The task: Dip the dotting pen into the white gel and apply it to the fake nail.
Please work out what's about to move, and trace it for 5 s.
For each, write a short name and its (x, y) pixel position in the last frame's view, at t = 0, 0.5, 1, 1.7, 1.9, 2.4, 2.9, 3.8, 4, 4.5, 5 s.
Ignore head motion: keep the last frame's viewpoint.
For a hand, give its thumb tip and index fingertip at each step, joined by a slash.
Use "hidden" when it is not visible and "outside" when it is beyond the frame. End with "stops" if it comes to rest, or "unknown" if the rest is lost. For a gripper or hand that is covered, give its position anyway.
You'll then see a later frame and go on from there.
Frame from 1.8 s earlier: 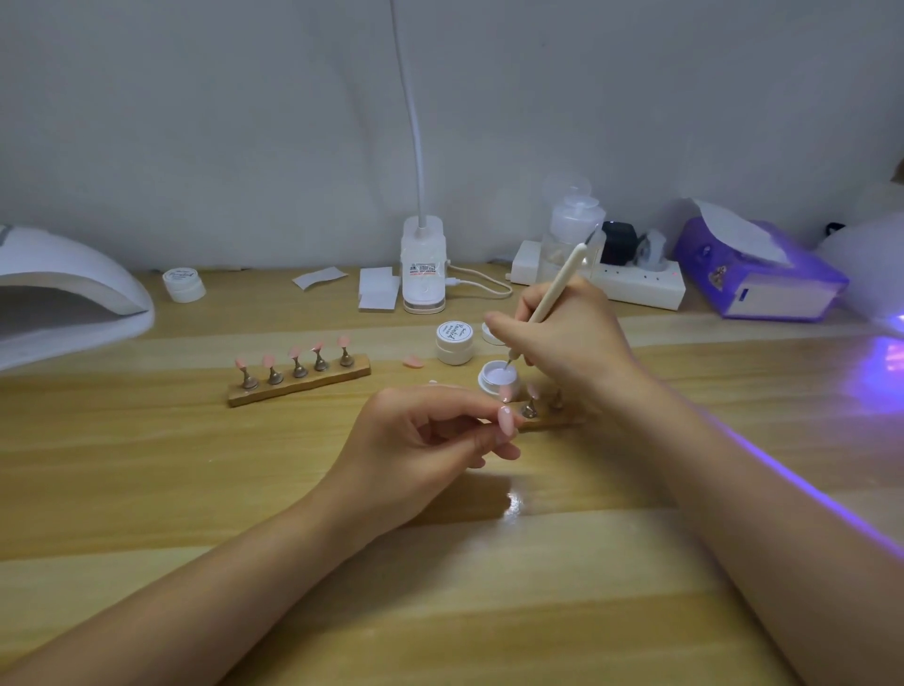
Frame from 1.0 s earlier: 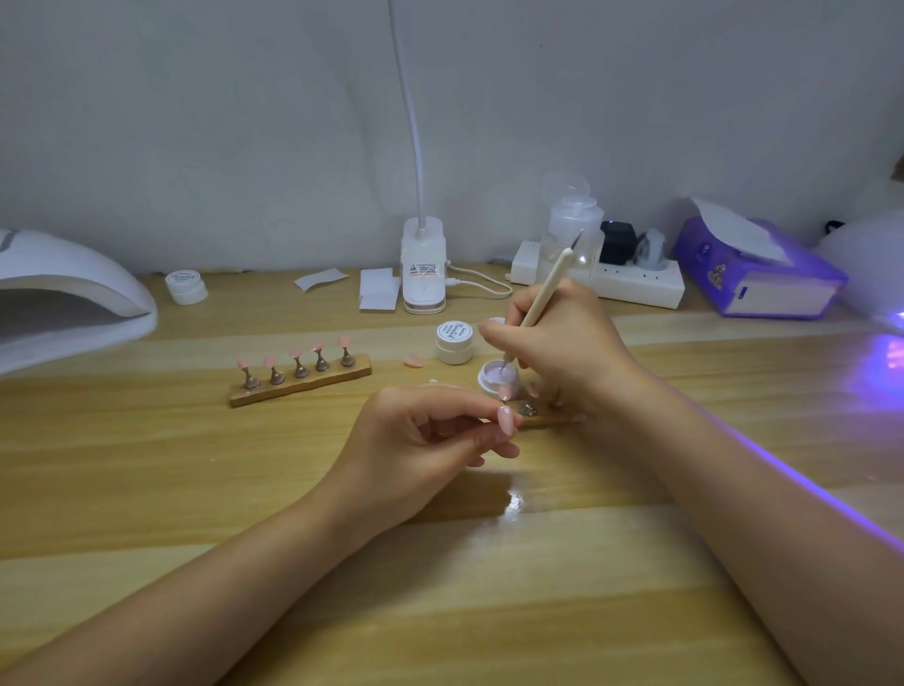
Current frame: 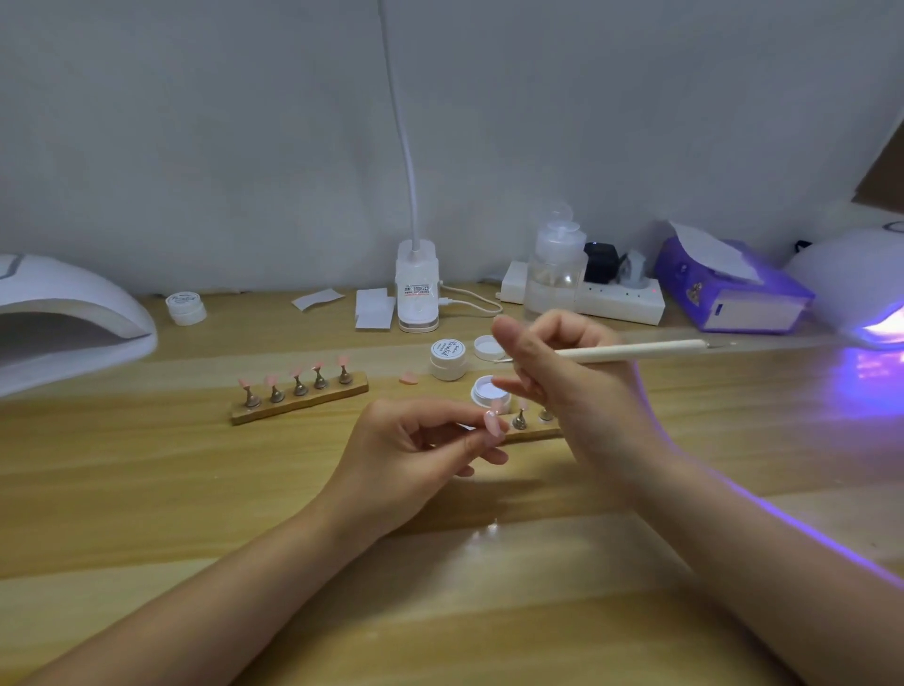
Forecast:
white dotting pen: (614, 352) (614, 369) (604, 374) stops
left hand: (499, 435)/(509, 428) (498, 430)/(508, 418) (498, 434)/(509, 412) (502, 438)/(517, 417) (502, 440)/(521, 422) (502, 439)/(521, 414) (500, 440)/(519, 412) (500, 438)/(519, 406) stops
right hand: (506, 331)/(525, 365) (495, 340)/(538, 395) (490, 360)/(528, 402) (495, 386)/(533, 411) (495, 387)/(533, 415) (495, 390)/(525, 415) (495, 390)/(532, 416) (496, 391)/(530, 417) (496, 391)/(530, 417) (507, 380)/(543, 411) (509, 387)/(541, 416)

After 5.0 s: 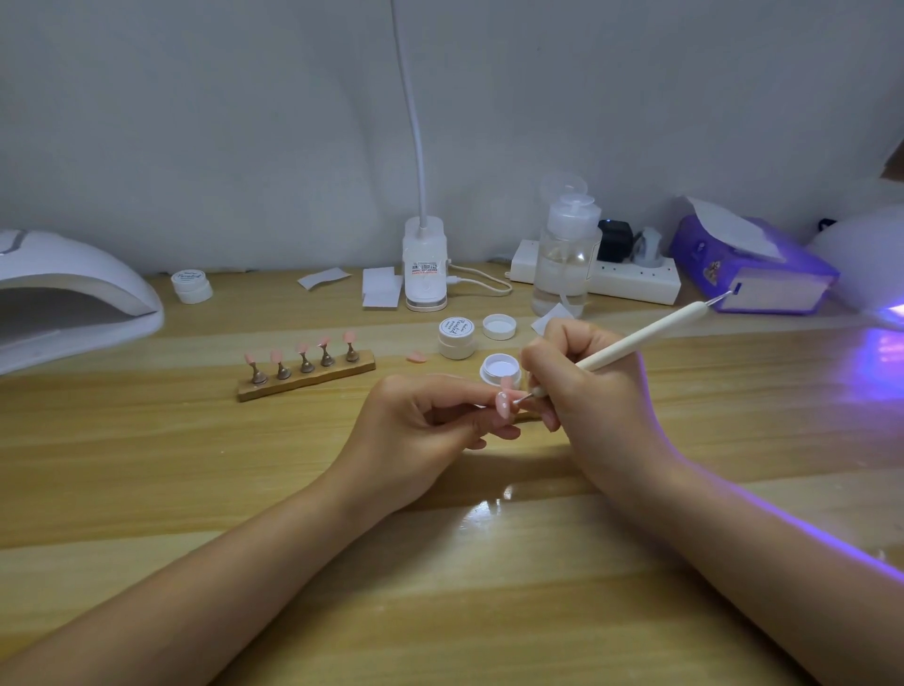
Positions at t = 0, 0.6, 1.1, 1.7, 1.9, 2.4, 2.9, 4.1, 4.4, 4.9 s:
left hand: (509, 415)/(529, 380) (511, 412)/(536, 375) (509, 416)/(532, 398) (510, 413)/(537, 396) (509, 413)/(529, 388) (509, 416)/(530, 376) (511, 416)/(531, 386) (509, 415)/(524, 377) (508, 417)/(527, 386) (511, 417)/(530, 392)
right hand: (520, 362)/(554, 391) (508, 373)/(541, 402) (507, 372)/(539, 400) (507, 374)/(540, 398) (505, 370)/(541, 399) (505, 371)/(541, 400) (507, 373)/(540, 399) (522, 366)/(557, 386) (512, 358)/(561, 389) (509, 359)/(556, 384)

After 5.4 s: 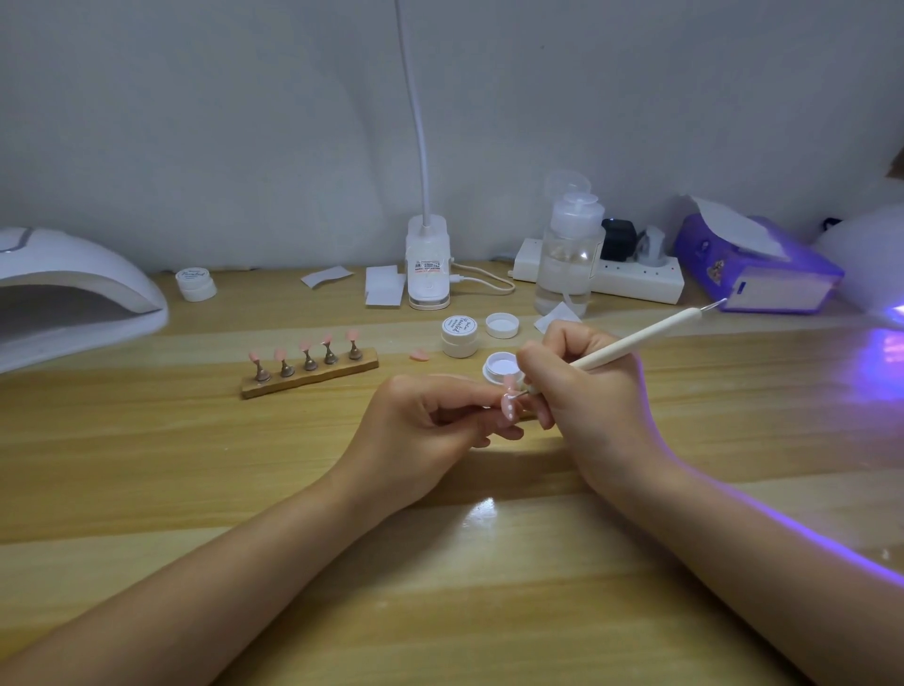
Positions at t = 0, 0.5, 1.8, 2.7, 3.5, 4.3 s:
white dotting pen: (619, 348) (619, 347) (620, 348) (620, 348) (646, 342) (681, 343)
pink fake nail on metal stand: (508, 407) (509, 406) (508, 408) (509, 408) (508, 407) (487, 368)
left hand: (515, 415)/(535, 387) (515, 414)/(535, 387) (511, 414)/(530, 381) (511, 414)/(530, 382) (514, 413)/(528, 384) (488, 373)/(495, 361)
right hand: (512, 358)/(560, 383) (512, 357)/(560, 384) (512, 357)/(560, 384) (512, 357)/(561, 387) (535, 325)/(564, 354) (596, 294)/(600, 331)

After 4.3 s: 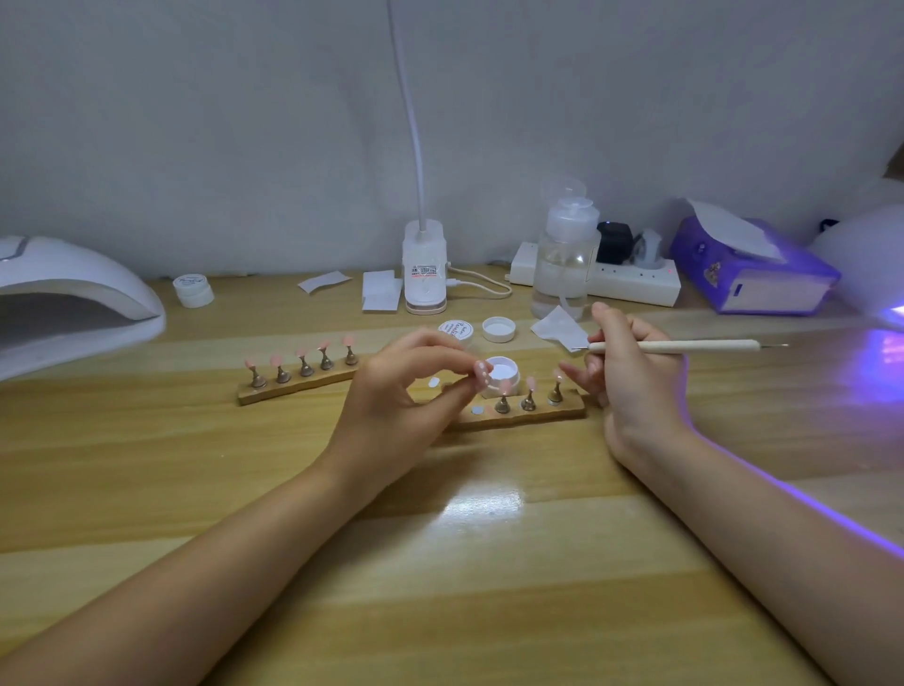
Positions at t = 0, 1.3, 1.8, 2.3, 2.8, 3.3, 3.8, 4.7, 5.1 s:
white dotting pen: (675, 347) (656, 342) (654, 340) (653, 341) (647, 346) (636, 353) (639, 354) (589, 279) (544, 296)
pink fake nail on metal stand: (480, 373) (479, 390) (482, 388) (480, 393) (456, 414) stops
pink fake nail on metal stand: (503, 396) (503, 396) (503, 396) (503, 396) (503, 396) (480, 396) (481, 398) (472, 362) (477, 362)
left hand: (482, 378)/(489, 366) (496, 405)/(492, 392) (493, 406)/(495, 393) (499, 410)/(493, 384) (484, 420)/(474, 400) (497, 415)/(489, 408) (488, 397)/(485, 399) (483, 378)/(491, 360) (483, 376)/(491, 363)
right hand: (591, 298)/(595, 335) (571, 310)/(573, 338) (570, 308)/(571, 338) (571, 310)/(569, 341) (560, 316)/(564, 345) (545, 308)/(549, 349) (546, 308)/(552, 350) (505, 253)/(521, 317) (470, 305)/(520, 335)

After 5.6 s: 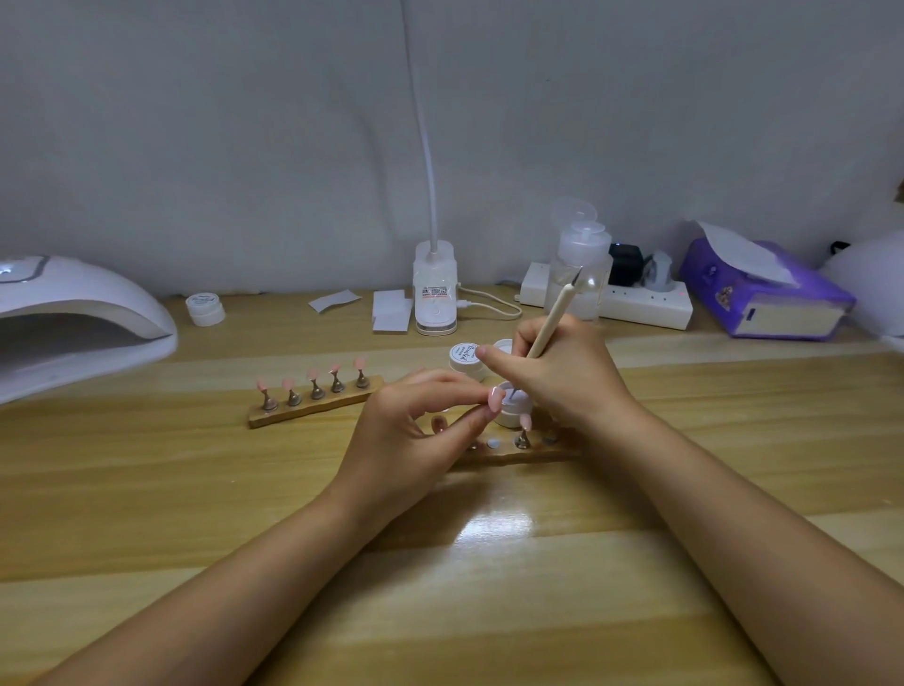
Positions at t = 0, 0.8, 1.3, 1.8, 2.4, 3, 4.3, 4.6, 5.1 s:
white dotting pen: (548, 328) (602, 290) (609, 332) (602, 336) stops
left hand: (498, 402)/(506, 393) (499, 401)/(506, 386) (498, 408)/(506, 393) (495, 409)/(504, 379) (500, 406)/(506, 373) (500, 406)/(506, 370) (500, 407)/(506, 374) (496, 408)/(505, 380) (500, 403)/(506, 370)
right hand: (474, 341)/(526, 366) (512, 265)/(531, 321) (476, 312)/(526, 368) (491, 348)/(524, 383) (494, 349)/(521, 385) (491, 351)/(520, 387) (492, 353)/(525, 387) (496, 345)/(522, 379) (489, 349)/(522, 390)

